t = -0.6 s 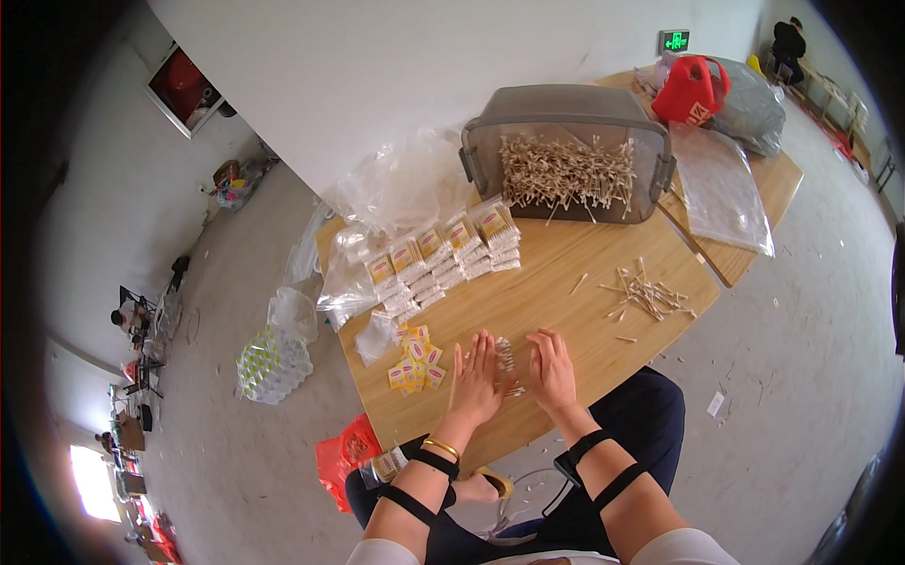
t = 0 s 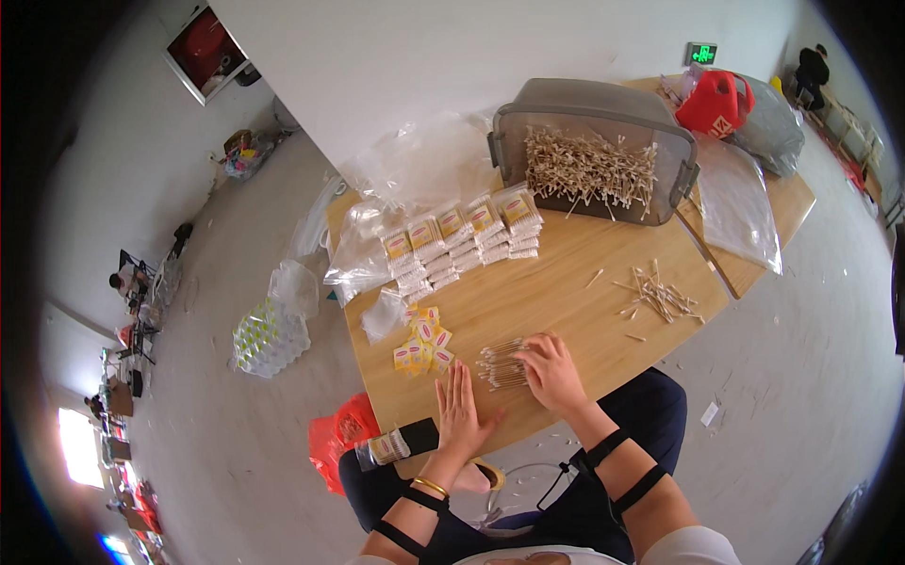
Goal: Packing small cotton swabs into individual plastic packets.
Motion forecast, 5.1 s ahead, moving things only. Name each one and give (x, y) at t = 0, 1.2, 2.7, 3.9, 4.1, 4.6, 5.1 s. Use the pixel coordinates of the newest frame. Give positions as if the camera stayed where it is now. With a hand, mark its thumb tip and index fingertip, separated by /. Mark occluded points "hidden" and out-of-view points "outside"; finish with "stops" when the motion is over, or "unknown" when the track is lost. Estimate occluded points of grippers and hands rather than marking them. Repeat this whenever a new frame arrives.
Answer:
row of cotton swabs: (503, 367) (519, 381) (518, 384) (504, 394) (503, 394) (474, 412) (424, 435)
left hand: (502, 409)/(464, 365) (528, 413)/(505, 374) (529, 408)/(506, 367) (520, 415)/(481, 377) (520, 414)/(482, 376) (387, 429)/(358, 413) (375, 425)/(398, 440)
right hand: (530, 366)/(520, 357) (530, 360)/(516, 348) (533, 393)/(519, 366) (509, 416)/(516, 370) (507, 415)/(513, 370) (479, 428)/(482, 385) (435, 449)/(422, 412)

